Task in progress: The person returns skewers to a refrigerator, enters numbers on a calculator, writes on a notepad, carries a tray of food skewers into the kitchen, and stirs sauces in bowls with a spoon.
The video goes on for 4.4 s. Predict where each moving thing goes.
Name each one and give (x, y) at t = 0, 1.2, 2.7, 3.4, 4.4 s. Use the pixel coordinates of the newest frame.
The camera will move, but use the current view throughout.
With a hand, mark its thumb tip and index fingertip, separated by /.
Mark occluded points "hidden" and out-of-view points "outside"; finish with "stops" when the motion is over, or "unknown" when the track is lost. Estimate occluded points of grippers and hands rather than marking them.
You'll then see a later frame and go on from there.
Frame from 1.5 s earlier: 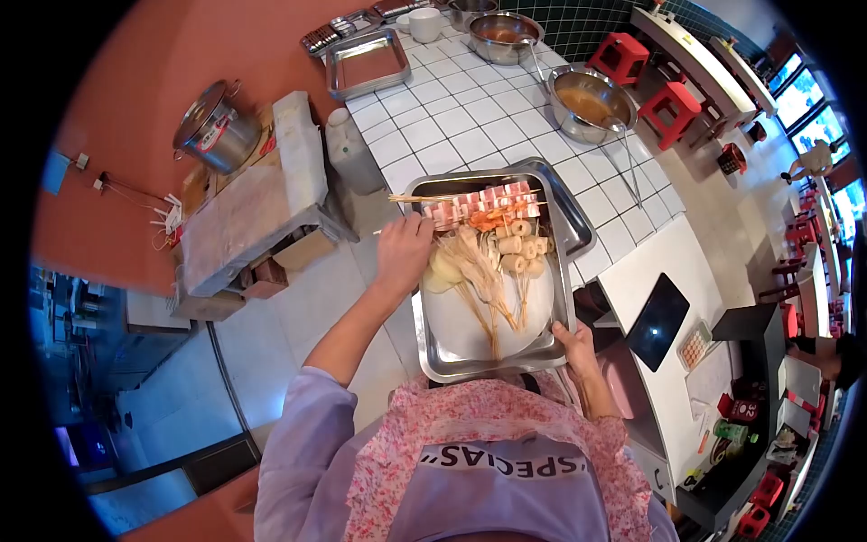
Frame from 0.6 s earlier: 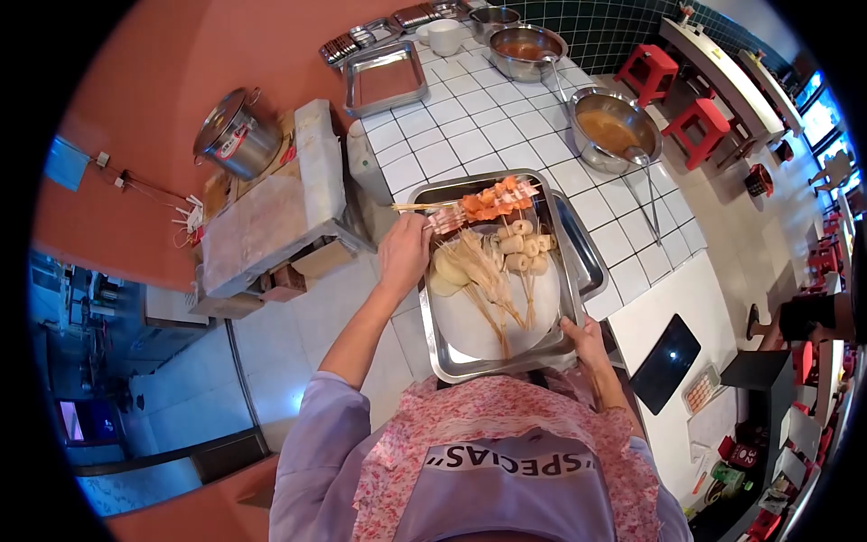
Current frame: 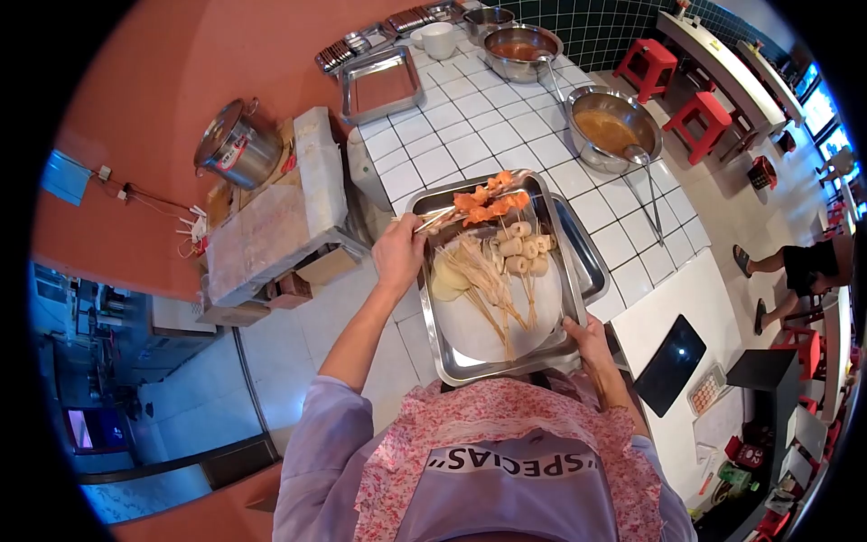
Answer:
steel tray of assorted skewers: (496, 276) (495, 266) (490, 268) (488, 270) (481, 297)
bunch of pork belly and orange meat skewers: (471, 203) (427, 171) (450, 198) (451, 206) (453, 219)
left hand: (422, 232)/(417, 228) (398, 218)/(392, 217) (407, 231)/(399, 219) (399, 239)/(395, 226) (380, 241)/(380, 217)
right hand: (565, 321)/(559, 311) (561, 309)/(557, 298) (560, 309)/(555, 297) (560, 307)/(552, 294) (539, 337)/(536, 323)

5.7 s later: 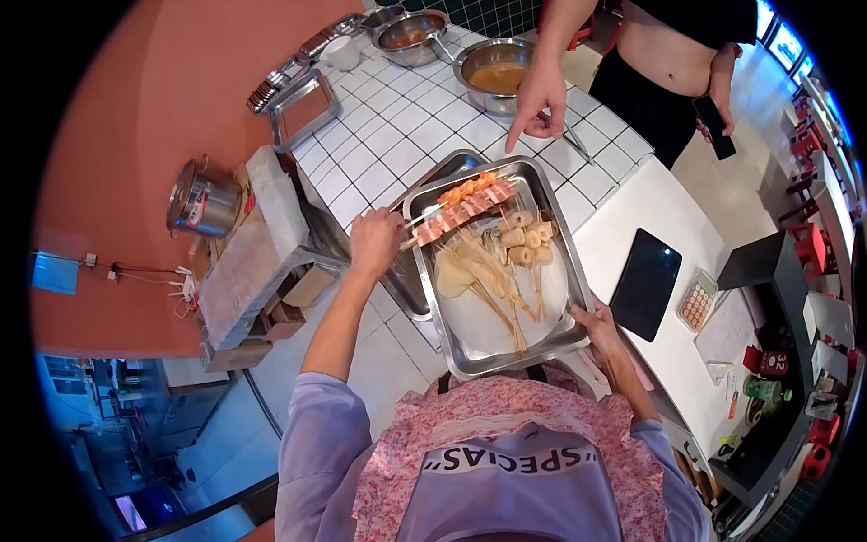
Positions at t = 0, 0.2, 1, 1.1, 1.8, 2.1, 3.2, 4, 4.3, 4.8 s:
steel tray of assorted skewers: (497, 266) (494, 265) (472, 259) (471, 257) (461, 254) (457, 255) (452, 259) stops
bunch of pork belly and orange meat skewers: (461, 210) (457, 209) (432, 202) (432, 203) (416, 191) (385, 177) (367, 180) (398, 212) (405, 210) (401, 203)
left hand: (398, 230)/(398, 227) (396, 227)/(394, 225) (379, 217)/(378, 212) (383, 216)/(377, 212) (375, 225)/(371, 225) (370, 235)/(366, 241) (359, 241)/(357, 242) (357, 245)/(349, 230) (355, 249)/(352, 245) (347, 235)/(345, 234)
right hand: (572, 307)/(569, 294) (571, 306)/(568, 293) (550, 298)/(546, 284) (548, 296)/(545, 282) (540, 291)/(536, 279) (535, 291)/(529, 277) (528, 289)/(522, 275) (523, 283)/(517, 270) (526, 288)/(520, 274) (527, 289)/(521, 274)

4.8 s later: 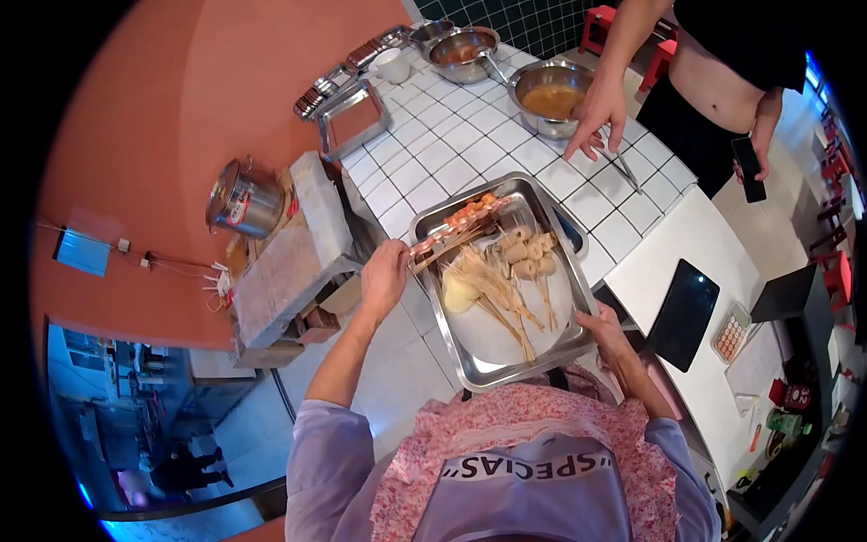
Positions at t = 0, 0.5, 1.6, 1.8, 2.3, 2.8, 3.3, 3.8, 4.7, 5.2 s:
bunch of pork belly and orange meat skewers: (461, 225) (463, 210) (459, 216) (460, 223) (454, 229) (445, 226) (454, 234) (440, 215) (458, 227) (446, 211)
left hand: (404, 253)/(402, 251) (415, 256)/(413, 256) (412, 255)/(408, 252) (413, 257)/(407, 254) (414, 261)/(402, 261) (406, 264)/(392, 261) (414, 274)/(409, 268) (395, 253)/(390, 252) (416, 261)/(406, 253) (407, 257)/(402, 253)

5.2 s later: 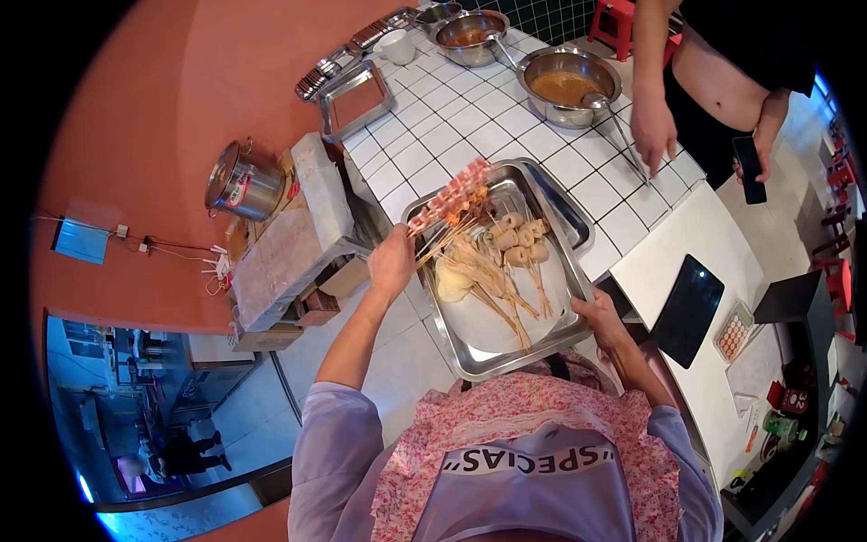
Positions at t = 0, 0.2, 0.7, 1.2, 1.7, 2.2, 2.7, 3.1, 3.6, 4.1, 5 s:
bunch of pork belly and orange meat skewers: (451, 195) (442, 193) (451, 208) (445, 191) (440, 195) (434, 199) (425, 185) (435, 187) (416, 178) (430, 185) (420, 171)
left hand: (410, 242)/(404, 237) (410, 242)/(401, 242) (414, 245)/(404, 244) (405, 233)/(397, 238) (403, 240)/(398, 245) (402, 247)/(396, 249) (398, 241)/(393, 240) (404, 240)/(400, 240) (395, 233)/(388, 236) (399, 236)/(397, 239) (393, 230)/(394, 233)

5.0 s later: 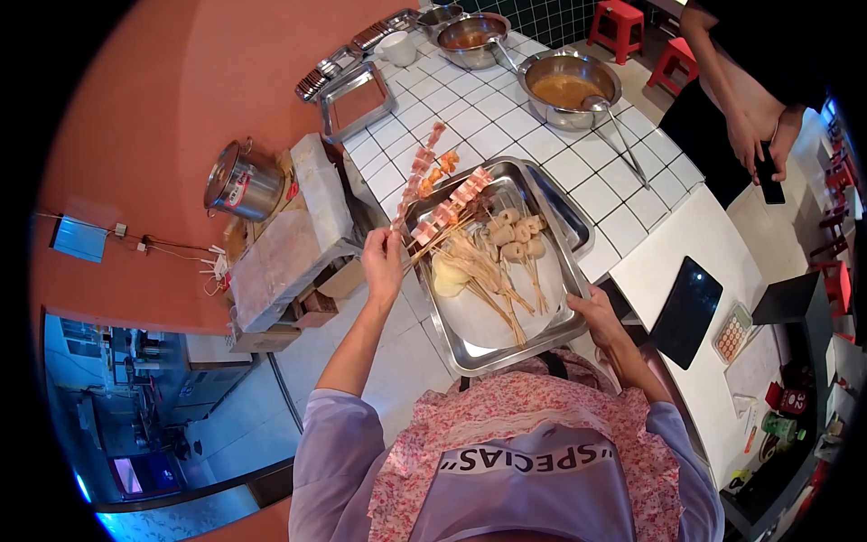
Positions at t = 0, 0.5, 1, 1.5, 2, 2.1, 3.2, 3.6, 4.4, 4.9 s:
steel tray of assorted skewers: (496, 267) (498, 260) (501, 252) (510, 250) (496, 223) (493, 217) (447, 154) (452, 150) (448, 147) (446, 147)
bunch of pork belly and orange meat skewers: (421, 172) (370, 172) (354, 203) (355, 238) (337, 262) (335, 266) (302, 293) (308, 289) (303, 306) (311, 282)
left hand: (394, 231)/(395, 234) (365, 238)/(372, 242) (355, 264)/(363, 269) (362, 298)/(368, 300) (352, 321)/(357, 323) (350, 324)/(355, 326) (322, 343)/(328, 345) (324, 340)/(331, 343) (320, 354)/(326, 358) (324, 331)/(331, 334)
right hand: (569, 298)/(561, 285) (571, 294)/(565, 278) (571, 291)/(566, 276) (575, 291)/(570, 276) (558, 259)/(553, 244) (553, 250)/(549, 239) (488, 160)/(490, 168) (496, 157)/(500, 159) (490, 156)/(503, 153) (424, 129)/(428, 97)

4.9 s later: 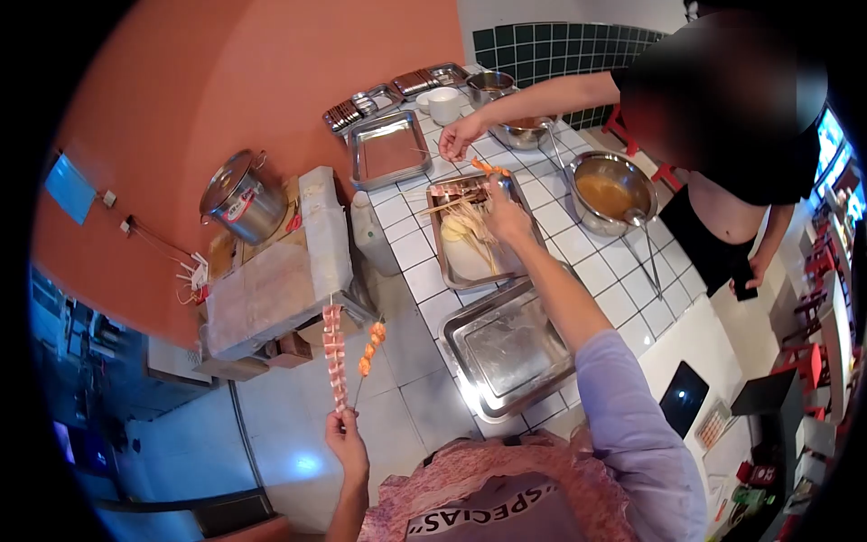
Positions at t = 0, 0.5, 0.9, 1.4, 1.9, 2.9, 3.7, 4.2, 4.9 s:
bunch of pork belly and orange meat skewers: (336, 355) (365, 294) (430, 284) (498, 288) (584, 302) (587, 326) (584, 332) stops
left hand: (347, 411)/(353, 415) (372, 359)/(379, 358) (423, 352)/(430, 349) (468, 351)/(479, 361) (500, 353)/(504, 352) (444, 197)/(442, 182) (416, 204)/(416, 198) (418, 207)/(419, 199) (424, 201)/(425, 197)
right hand: (487, 215)/(497, 182) (406, 354)/(396, 355) (434, 342)/(423, 344) (476, 349)/(460, 347) (551, 343)/(543, 344) (568, 371)/(557, 374) stops

